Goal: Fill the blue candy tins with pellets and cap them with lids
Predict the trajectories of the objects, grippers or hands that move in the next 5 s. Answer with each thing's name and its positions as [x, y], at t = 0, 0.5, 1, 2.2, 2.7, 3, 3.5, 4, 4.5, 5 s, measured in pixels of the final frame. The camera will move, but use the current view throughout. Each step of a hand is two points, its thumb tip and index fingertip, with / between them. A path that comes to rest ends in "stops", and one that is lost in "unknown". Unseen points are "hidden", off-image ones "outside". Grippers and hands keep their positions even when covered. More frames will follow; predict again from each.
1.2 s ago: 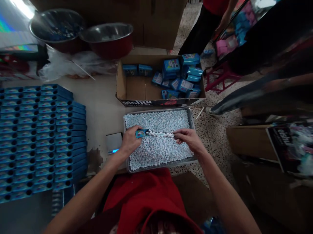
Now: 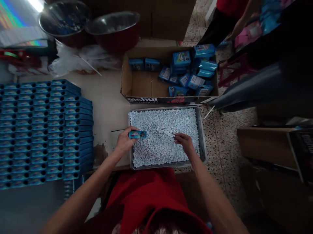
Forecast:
long metal scoop: [167, 133] [167, 136] [168, 137] [186, 145] [186, 143] [185, 140] [177, 140] hidden hidden hidden
blue candy tin: [137, 135] [147, 134] [148, 134] [150, 131] [147, 127] [144, 129] [110, 138] [112, 141] stops
left hand: [136, 138]/[139, 132] [142, 139]/[147, 132] [143, 138]/[148, 132] [149, 135]/[151, 129] [149, 132]/[148, 124] [146, 134]/[143, 125] [111, 142]/[109, 136] [97, 152]/[92, 141] [94, 160]/[89, 150] [94, 157]/[91, 148]
right hand: [175, 135]/[174, 135] [177, 136]/[176, 135] [179, 138]/[177, 137] [196, 149]/[195, 148] [195, 148]/[195, 146] [193, 148]/[194, 146] [183, 143]/[184, 141] [158, 141]/[160, 138] [157, 139]/[159, 139] [153, 144]/[156, 140]

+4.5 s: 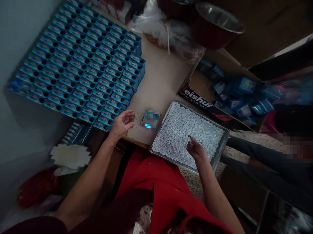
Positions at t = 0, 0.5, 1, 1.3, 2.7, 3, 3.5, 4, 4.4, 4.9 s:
blue candy tin: [152, 116] [152, 116] [155, 114] [183, 131] [165, 123] [153, 115] [152, 118] stops
left hand: [136, 124]/[133, 112] [137, 121]/[135, 111] [153, 117]/[155, 111] [181, 130]/[189, 130] [165, 126]/[164, 119] [153, 119]/[152, 112] [133, 122]/[130, 111] [128, 126]/[126, 114] [126, 126]/[126, 113] [143, 122]/[144, 111]
right hand: [191, 137]/[190, 138] [187, 139]/[188, 137] [187, 130]/[187, 127] [187, 125]/[181, 124] unknown

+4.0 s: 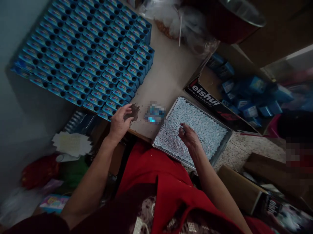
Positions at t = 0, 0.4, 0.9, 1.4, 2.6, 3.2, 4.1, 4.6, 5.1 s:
blue candy tin: [156, 111] [156, 111] [156, 111] [171, 123] [157, 112] [157, 112] [157, 112] [167, 48] [153, 41]
left hand: [133, 118]/[132, 105] [131, 118]/[132, 104] [148, 115]/[149, 104] [168, 120]/[174, 119] [144, 114]/[144, 104] [140, 107]/[138, 101] [160, 117]/[161, 106] [167, 51]/[171, 46] unknown
right hand: [183, 123]/[182, 124] [172, 119]/[170, 118] [186, 126]/[186, 121] [176, 117]/[173, 117] [184, 135]/[183, 135] [187, 141]/[186, 141] [194, 142]/[192, 142] [195, 137]/[193, 137] [204, 150]/[203, 147]

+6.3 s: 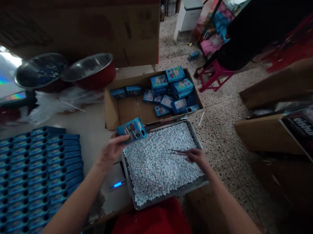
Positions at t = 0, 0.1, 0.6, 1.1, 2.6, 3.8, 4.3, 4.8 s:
long metal scoop: [180, 153] [169, 153] [162, 152] [157, 157] [153, 159] [158, 161] [155, 175] [174, 167]
blue candy tin: [132, 131] [132, 141] [135, 148] [143, 153] [138, 153] [136, 163] [144, 164] [137, 174]
left hand: [129, 135]/[129, 129] [130, 146]/[128, 139] [135, 155]/[128, 146] [143, 159]/[138, 150] [135, 157]/[134, 152] [137, 168]/[135, 161] [142, 169]/[141, 164] [141, 181]/[136, 168]
right hand: [186, 154]/[186, 154] [171, 153]/[171, 153] [175, 156]/[174, 153] [161, 156]/[162, 156] [161, 158]/[161, 156] [172, 161]/[170, 158] [165, 169]/[165, 166] [177, 166]/[178, 166]

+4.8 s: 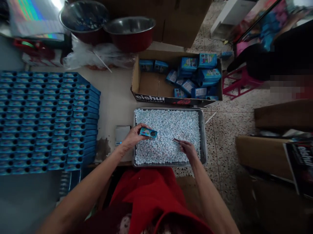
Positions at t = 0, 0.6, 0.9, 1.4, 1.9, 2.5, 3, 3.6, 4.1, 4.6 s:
long metal scoop: [178, 142] [169, 136] [167, 136] [180, 138] [178, 137] stops
blue candy tin: [148, 133] [150, 134] [151, 134] [119, 134] [115, 138] [112, 139] [112, 139] [111, 139] [93, 74] hidden
left hand: [151, 139]/[148, 129] [152, 139]/[150, 130] [151, 139]/[150, 131] [123, 138]/[119, 130] [114, 142]/[111, 132] [95, 162]/[104, 162] [97, 158]/[103, 153] [109, 146]/[104, 135] [93, 82]/[96, 76] [113, 62]/[114, 60]
right hand: [181, 142]/[181, 143] [183, 138]/[180, 137] [178, 136]/[175, 135] [185, 144]/[187, 143] [153, 141]/[153, 135] [161, 140]/[163, 139] [152, 142]/[155, 140] [146, 136]/[148, 135] [147, 132]/[145, 130] [185, 140]/[186, 137]

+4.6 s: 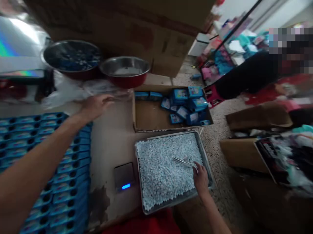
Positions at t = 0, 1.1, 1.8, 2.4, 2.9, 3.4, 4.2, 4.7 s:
long metal scoop: [185, 162] [183, 162] [182, 150] [184, 156] [206, 170] [177, 163] [194, 162] [193, 163]
blue candy tin: [176, 119] hidden [156, 154] [165, 157] [161, 160] [156, 166] [169, 159] [154, 168]
right hand: [194, 168]/[193, 162] [194, 166]/[194, 170] [186, 150]/[186, 149] [200, 157]/[196, 155] [219, 173]/[217, 172] [189, 165]/[187, 164] [215, 167]/[210, 164] unknown

